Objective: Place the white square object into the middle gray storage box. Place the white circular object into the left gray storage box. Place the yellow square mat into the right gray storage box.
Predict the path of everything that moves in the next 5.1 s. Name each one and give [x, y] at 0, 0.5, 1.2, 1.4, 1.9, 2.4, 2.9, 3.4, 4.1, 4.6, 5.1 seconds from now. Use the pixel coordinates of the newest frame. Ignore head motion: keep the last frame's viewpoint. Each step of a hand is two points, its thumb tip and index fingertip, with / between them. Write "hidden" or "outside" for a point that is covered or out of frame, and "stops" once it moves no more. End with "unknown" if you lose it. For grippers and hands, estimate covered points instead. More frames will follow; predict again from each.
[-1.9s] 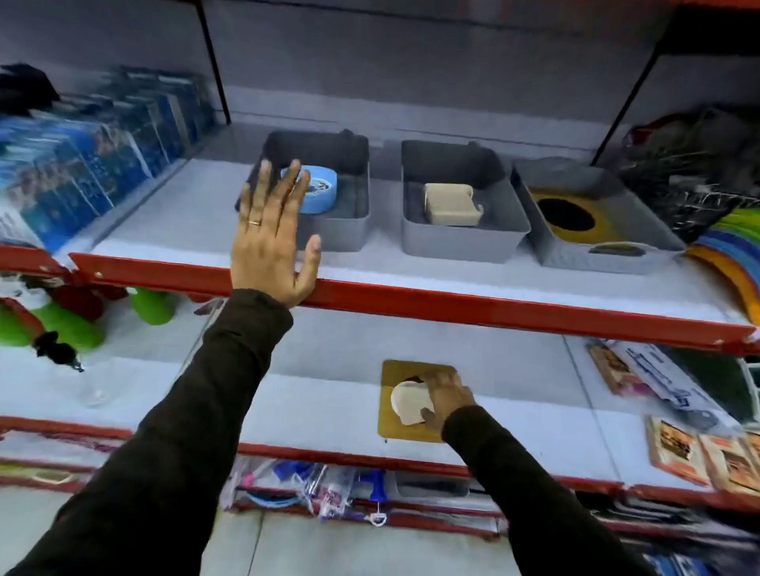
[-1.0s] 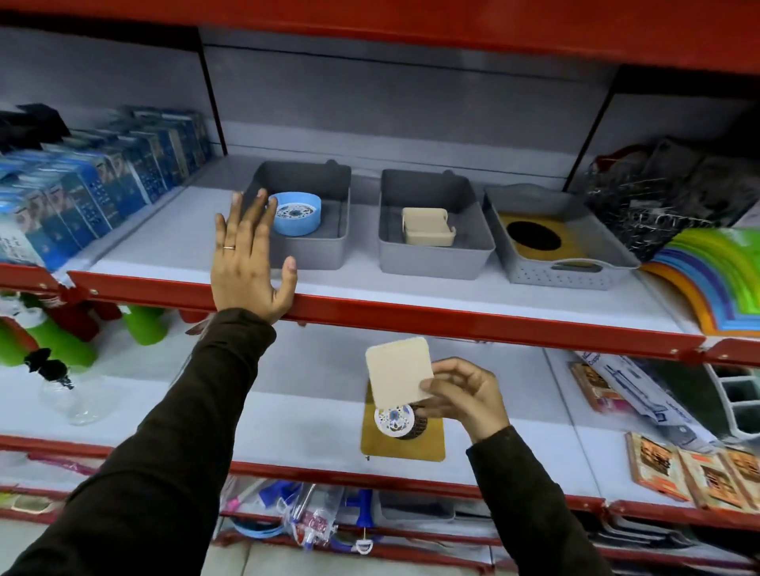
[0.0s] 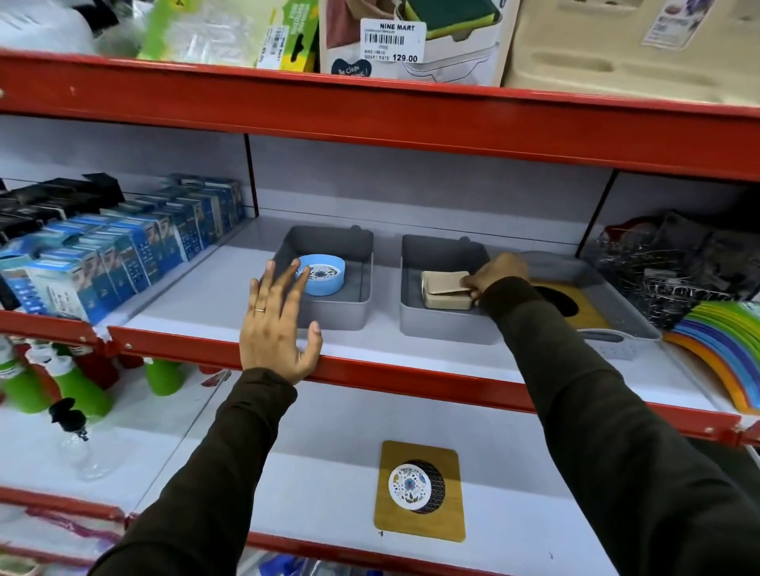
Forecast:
white round patterned coaster: [410, 486] [410, 486] [395, 484] [374, 458] [387, 319] [321, 267] stops
yellow square mat with black mesh circle: [419, 489] [419, 489] [419, 489] [419, 489] [419, 489] [419, 489] [419, 489] [423, 488] [452, 459] [526, 347] [590, 293]
left hand: [312, 319]/[297, 266] [311, 318]/[299, 266] [310, 319]/[299, 265] [309, 320]/[299, 265] [310, 321]/[288, 263] [312, 320]/[289, 265] [333, 403]/[347, 380] [383, 492]/[374, 488] [376, 465]/[375, 445] [443, 363]/[456, 331] [557, 288]/[540, 283]
right hand: [458, 279]/[478, 281] [417, 407]/[421, 423] [408, 480]/[409, 473] [400, 465]/[399, 446] [411, 335]/[415, 320] [347, 252]/[350, 251] [396, 409]/[393, 403] [457, 518]/[461, 504] [513, 513]/[520, 483] [592, 408]/[594, 374] [648, 311]/[646, 302]

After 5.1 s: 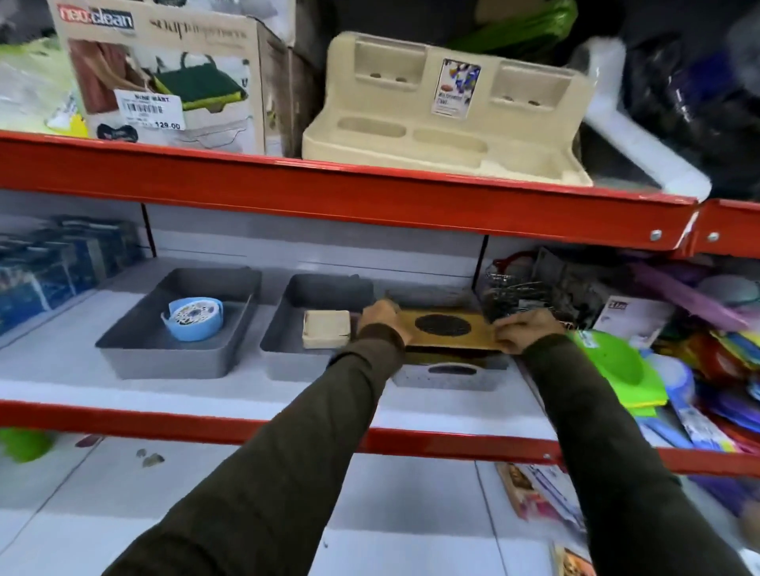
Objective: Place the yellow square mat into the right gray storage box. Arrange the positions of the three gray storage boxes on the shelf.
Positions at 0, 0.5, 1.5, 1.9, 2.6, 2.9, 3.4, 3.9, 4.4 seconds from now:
yellow square mat with black mesh circle: [444, 328] [439, 335] [431, 337] [431, 337] [431, 337] [431, 337] [431, 337] [430, 337] [434, 332]
left hand: [412, 325]/[403, 319] [413, 332]/[410, 326] [173, 334]/[180, 310] [172, 291]/[185, 303] [245, 288]/[261, 273] [312, 331]/[314, 324] [310, 309]/[317, 319] [420, 337]/[412, 323] [433, 355]/[414, 345]
right hand: [497, 342]/[491, 335] [479, 333]/[475, 335] [201, 316]/[201, 307] [201, 296]/[201, 302] [309, 295]/[310, 280] [326, 331]/[328, 337] [335, 317]/[333, 317] [434, 351]/[428, 325] [448, 361]/[434, 346]

